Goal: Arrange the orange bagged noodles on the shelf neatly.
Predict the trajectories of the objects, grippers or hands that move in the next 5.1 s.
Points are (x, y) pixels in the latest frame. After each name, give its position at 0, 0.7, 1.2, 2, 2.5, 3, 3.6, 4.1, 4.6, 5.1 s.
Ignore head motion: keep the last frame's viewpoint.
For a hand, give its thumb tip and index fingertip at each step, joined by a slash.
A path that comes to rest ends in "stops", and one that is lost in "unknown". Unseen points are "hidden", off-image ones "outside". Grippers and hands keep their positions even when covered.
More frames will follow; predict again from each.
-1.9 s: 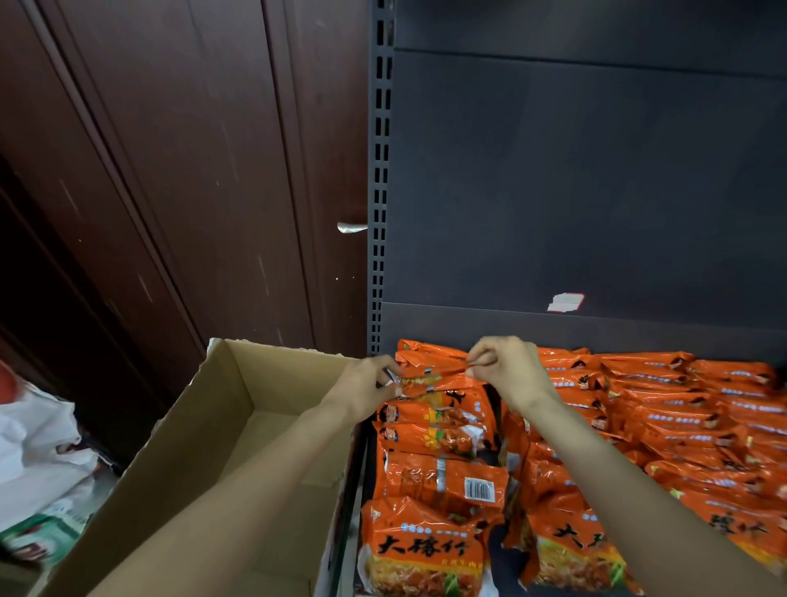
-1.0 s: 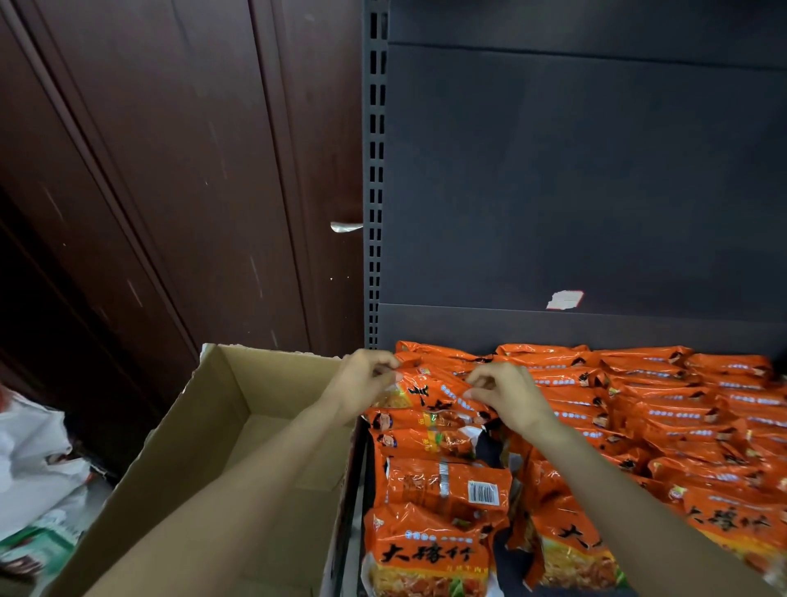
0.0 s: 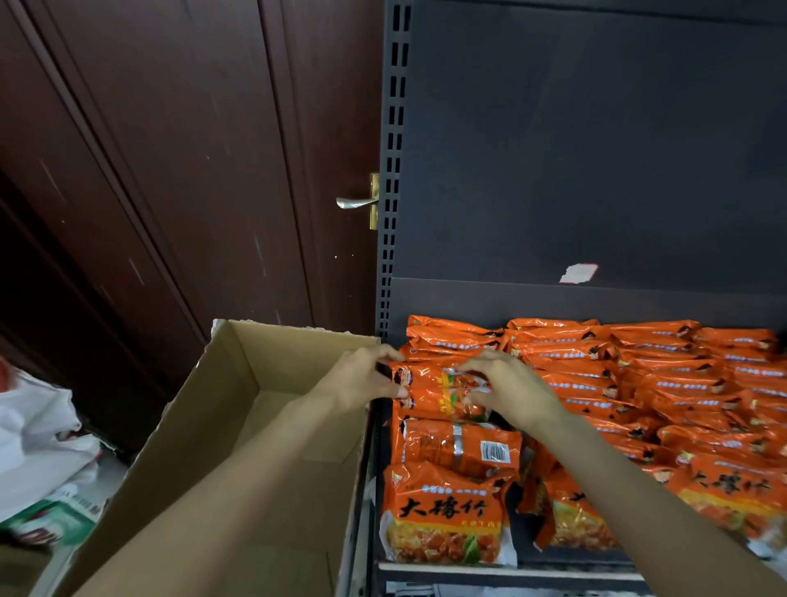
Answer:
orange noodle bag: (437, 378) (462, 401) (474, 398) (454, 401) (450, 408) (458, 405) (464, 411) stops
orange noodle bag: (440, 406) hidden hidden hidden hidden hidden (437, 407) (438, 414) (467, 403) (447, 390)
left hand: (408, 393)/(405, 360) (427, 365)/(431, 361) (445, 385)/(433, 363) (428, 385)/(425, 367) (402, 380)/(391, 350) (423, 393)/(422, 362) (413, 418)/(409, 401) (414, 449)/(401, 420) (417, 450)/(411, 438) (408, 449)/(414, 445)
right hand: (461, 396)/(454, 362) (496, 385)/(484, 372) (487, 389)/(480, 357) (488, 383)/(495, 385) (479, 399)/(474, 367) (492, 390)/(479, 368) (474, 439)/(470, 416) (473, 437)/(464, 413) (530, 424)/(528, 423) (489, 416)/(472, 366)

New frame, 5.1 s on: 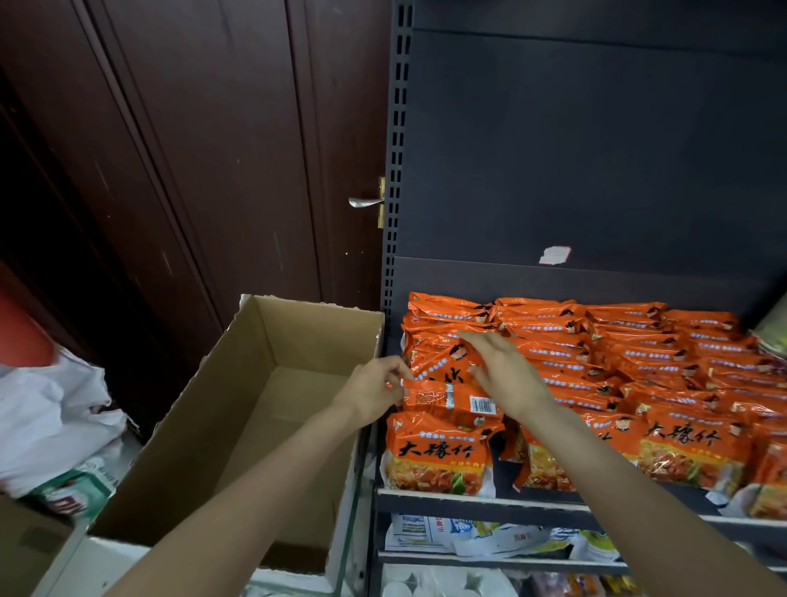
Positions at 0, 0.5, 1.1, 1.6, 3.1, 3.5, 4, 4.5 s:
orange noodle bag: (443, 361) (453, 373) stops
orange noodle bag: (450, 399) (449, 397) (440, 391) (455, 400) (432, 430) (429, 453) (436, 424) (439, 413)
orange noodle bag: (438, 453) (438, 453) (438, 453) (438, 462) (437, 470) (436, 485) (442, 492) (437, 473)
left hand: (404, 388)/(409, 383) (399, 382)/(403, 382) (412, 392)/(393, 367) (404, 443)/(425, 424) (385, 479)/(401, 439) (377, 501)/(399, 459) (384, 493)/(400, 461) (376, 451)/(386, 460)
right hand: (473, 364)/(459, 324) (489, 364)/(493, 374) (458, 390)/(462, 390) (484, 396)/(482, 392) (456, 418)/(458, 419) (446, 451)/(459, 431) (493, 433)/(456, 419) (475, 436)/(458, 405)

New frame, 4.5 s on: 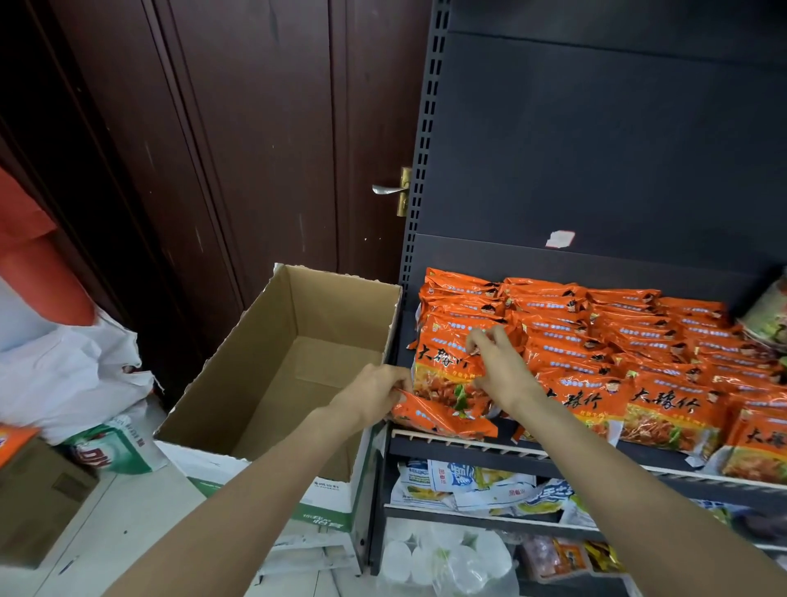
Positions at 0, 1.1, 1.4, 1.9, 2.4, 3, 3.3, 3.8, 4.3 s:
orange noodle bag: (449, 372) (470, 357) stops
orange noodle bag: (445, 418) (464, 399) (460, 395) (460, 377) (473, 383) stops
left hand: (395, 390)/(404, 397) (451, 393)/(434, 336) (437, 385)/(449, 334) (460, 363)/(437, 303) (464, 328)/(443, 303) (452, 286)/(436, 280) (453, 274)/(425, 265) (480, 291)/(470, 265) (485, 367)/(501, 315)
right hand: (481, 383)/(468, 354) (485, 413)/(485, 343) (480, 396)/(485, 347) (481, 393)/(490, 331) (475, 375)/(489, 313) (477, 318)/(489, 284) (477, 311)/(491, 277) (497, 305)/(506, 283) (530, 388)/(533, 322)

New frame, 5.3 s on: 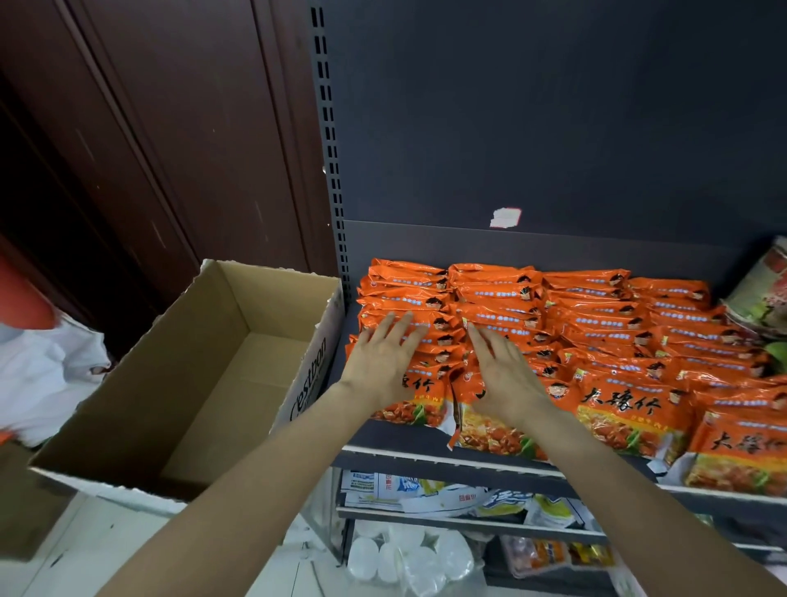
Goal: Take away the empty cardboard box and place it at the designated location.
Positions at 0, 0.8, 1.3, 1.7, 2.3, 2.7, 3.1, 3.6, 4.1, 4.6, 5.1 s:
green and white cardboard box: (211, 384) (211, 384) (219, 408) (157, 464) outside outside outside outside hidden hidden hidden
left hand: (417, 385)/(425, 318) (108, 445)/(114, 440) (70, 495)/(90, 472) outside outside outside unknown
right hand: (473, 399)/(471, 318) (179, 454)/(189, 435) (136, 509)/(161, 480) (58, 575)/(84, 552) outside unknown

